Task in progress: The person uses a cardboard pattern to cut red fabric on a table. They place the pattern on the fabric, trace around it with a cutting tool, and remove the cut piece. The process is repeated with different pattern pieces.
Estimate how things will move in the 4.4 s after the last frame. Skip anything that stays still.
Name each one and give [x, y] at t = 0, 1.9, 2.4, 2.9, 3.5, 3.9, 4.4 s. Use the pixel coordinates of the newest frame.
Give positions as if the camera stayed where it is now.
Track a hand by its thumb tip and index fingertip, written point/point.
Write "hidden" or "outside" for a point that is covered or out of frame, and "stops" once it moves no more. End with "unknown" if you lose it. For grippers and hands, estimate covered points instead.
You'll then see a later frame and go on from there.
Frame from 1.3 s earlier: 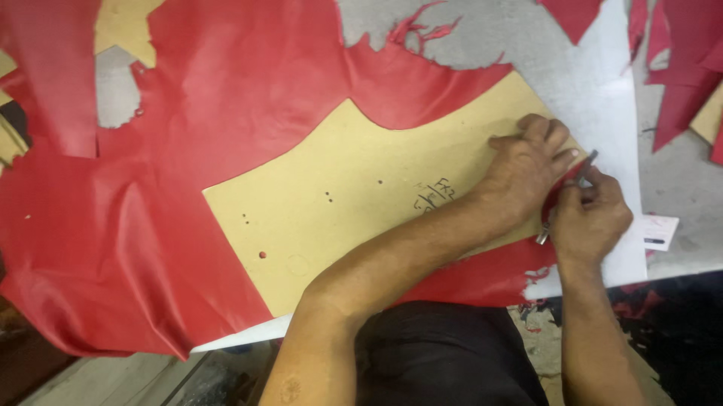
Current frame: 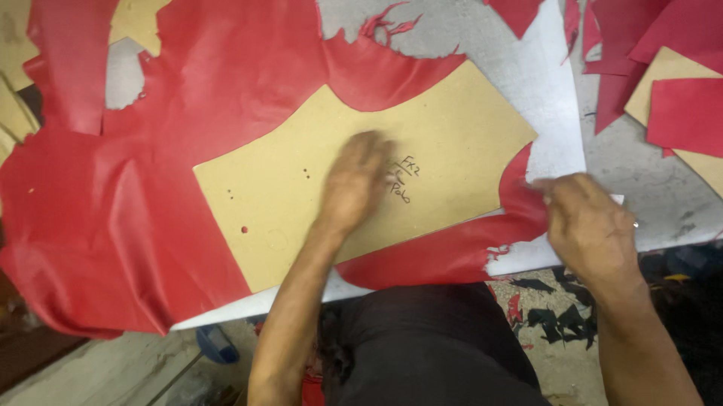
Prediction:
large cardboard pattern: [356, 180] [331, 184] [364, 175] [363, 169] [362, 166] stops
metal cutting knife: [587, 203] [564, 127] stops
yellow pencil: hidden outside [526, 173] [331, 170] [276, 181] [266, 183] [261, 195]
left hand: [383, 183]/[380, 150] [249, 255]/[226, 241] [353, 231]/[329, 200] [392, 225]/[372, 172] [389, 234]/[370, 186] [390, 234]/[372, 188] [391, 236]/[365, 182]
right hand: [551, 203]/[543, 184] [711, 106]/[716, 84] [545, 171]/[592, 139] [381, 152]/[368, 133] [340, 161]/[320, 146] [329, 163]/[302, 153] [327, 173]/[301, 167]

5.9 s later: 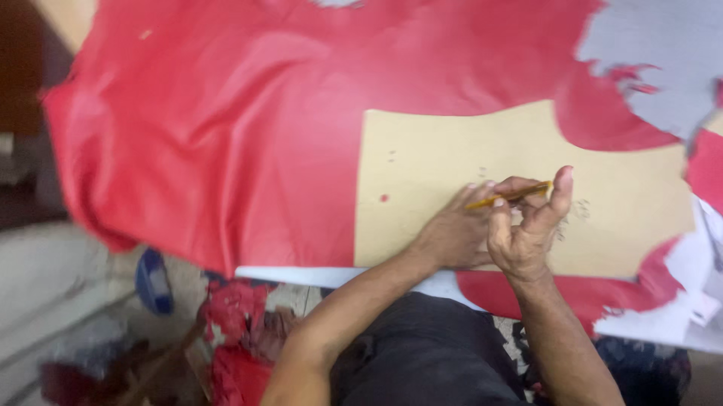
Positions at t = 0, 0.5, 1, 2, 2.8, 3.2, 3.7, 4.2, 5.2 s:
large cardboard pattern: [514, 186] [444, 184] [435, 178] hidden [485, 360] stops
yellow pencil: [511, 195] outside outside hidden hidden hidden hidden hidden hidden
red leather garment panel: hidden hidden hidden [526, 211] [502, 190] [505, 182] [519, 193] [519, 200] [495, 218]
left hand: [501, 257]/[504, 217] [471, 228]/[476, 207] [350, 215]/[328, 196] [489, 252]/[518, 232] [355, 192]/[349, 175] [360, 172]/[330, 164] [383, 168]/[362, 161] [351, 154]/[324, 131] outside
right hand: [501, 199]/[558, 176] outside [654, 243]/[675, 226] unknown

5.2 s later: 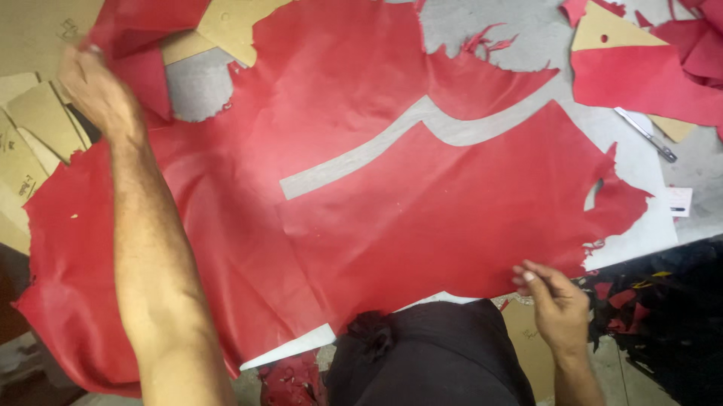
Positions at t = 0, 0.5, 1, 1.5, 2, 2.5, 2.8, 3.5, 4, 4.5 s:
red leather garment panel: [441, 214] [441, 214] [441, 214] [441, 214] [433, 205] [508, 190] [501, 186] outside outside hidden
red leather garment panel: [136, 39] [501, 39] [408, 241] [426, 216] [430, 205] [487, 195] [495, 188] outside outside hidden
long ragged red leather offcut: [616, 209] [616, 209] [616, 209] [616, 209] [616, 209] [616, 209] [616, 209] [616, 209] [616, 209] [529, 250]
left hand: [92, 45]/[102, 33] outside [233, 238]/[224, 233] [269, 234]/[236, 221] [302, 255]/[272, 261] [475, 215]/[425, 183] [440, 204]/[398, 186] outside [440, 59]/[442, 40] [442, 285]/[428, 280]
right hand: [526, 275]/[522, 263] [488, 304]/[484, 291] [493, 276]/[490, 262] [489, 218]/[486, 178] [545, 156]/[563, 120] [546, 154]/[546, 148] [547, 175]/[545, 150] [584, 138]/[580, 128] [627, 175]/[627, 162] [587, 207]/[599, 189]

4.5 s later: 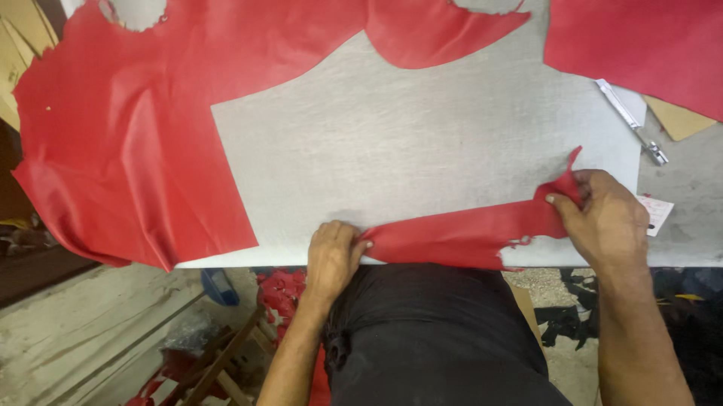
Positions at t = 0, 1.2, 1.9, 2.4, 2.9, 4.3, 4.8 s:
metal cutting knife: [631, 122] [631, 122] [631, 122] [625, 115] [620, 109] hidden hidden
large red leather hide: [158, 107] [158, 107] [158, 107] [158, 107] [188, 118] [205, 133] [209, 116]
long ragged red leather offcut: [469, 231] [422, 125] [406, 130] [432, 114] [451, 104] stops
left hand: [369, 243]/[356, 235] [394, 180]/[365, 130] [481, 166]/[479, 97] [340, 168]/[314, 129] [104, 166]/[54, 159] [219, 143]/[216, 140] [265, 106]/[263, 102]
right hand: [552, 200]/[577, 181] [516, 30]/[539, 48] [522, 24]/[528, 29] [564, 25]/[564, 11] [646, 114]/[647, 95] unknown

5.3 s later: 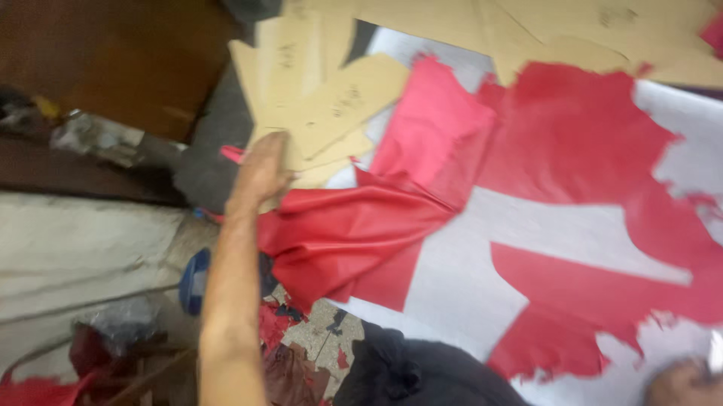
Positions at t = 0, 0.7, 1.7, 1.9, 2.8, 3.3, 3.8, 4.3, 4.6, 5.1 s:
metal cutting knife: hidden [682, 364] [693, 332] [709, 352] [680, 341] [627, 293] [630, 369] [554, 333] [516, 315] [601, 327]
small rectangular cardboard pattern: [271, 152] [507, 276] [562, 282] [560, 266] [540, 282] [537, 279] [557, 290] [571, 297] [564, 296] [547, 287]
left hand: [295, 176]/[284, 132] [458, 307]/[459, 260] [547, 295]/[563, 259] [528, 285]/[546, 264] [575, 364]/[571, 302] [587, 356]/[590, 301] [572, 289]/[579, 274] [567, 277]/[566, 279] [559, 280]/[571, 284] [535, 272]/[565, 276]
right hand: [689, 365]/[692, 378] [665, 362]/[676, 367] [675, 343]/[683, 332] [683, 357]/[691, 347] [664, 355]/[667, 344] [622, 311]/[627, 288] [613, 376]/[621, 357] [509, 293]/[511, 276] [529, 341]/[524, 318] [629, 351]/[605, 323]

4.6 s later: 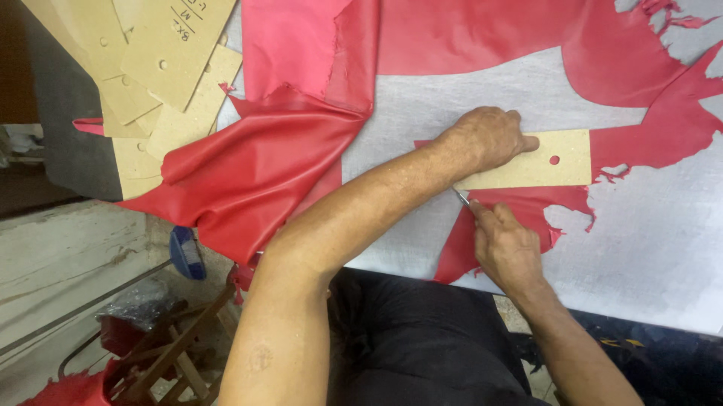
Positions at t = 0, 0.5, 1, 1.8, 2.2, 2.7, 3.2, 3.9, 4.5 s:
metal cutting knife: [464, 200] [549, 184] [600, 243] [621, 243] [510, 185] [602, 217] [603, 223] [633, 228] [703, 161]
large red leather hide: [328, 118] [328, 118] [328, 118] [328, 118] [328, 118] [328, 118] [328, 118] [328, 118] [285, 70]
long ragged red leather offcut: [610, 147] [610, 147] [610, 147] [610, 147] [610, 147] [610, 147] [610, 147] [610, 147] [658, 134]
small rectangular cardboard pattern: [522, 160] [501, 156] [505, 155] hidden hidden outside outside outside hidden
ragged triangular red leather scrap: hidden [495, 227] [495, 227] [495, 227] [492, 230] [535, 224] [528, 218] [540, 318] hidden
tiny curved red leather scrap: [423, 144] [423, 144] [423, 144] [423, 144] [423, 144] [423, 144] [433, 155] hidden hidden
left hand: [509, 147]/[523, 146] [480, 146]/[514, 140] [500, 162]/[505, 143] [410, 178]/[416, 170] [434, 267]/[423, 267] [453, 217]/[443, 208] [426, 142]/[415, 135] [448, 184]/[456, 164] [155, 82]/[160, 100]
right hand: [483, 221]/[474, 200] [586, 200]/[560, 178] [606, 251]/[619, 231] [628, 244]/[624, 237] [520, 192]/[533, 167] [588, 221]/[613, 218] [590, 226]/[609, 230] [628, 237]/[649, 232] [656, 162]/[662, 168]

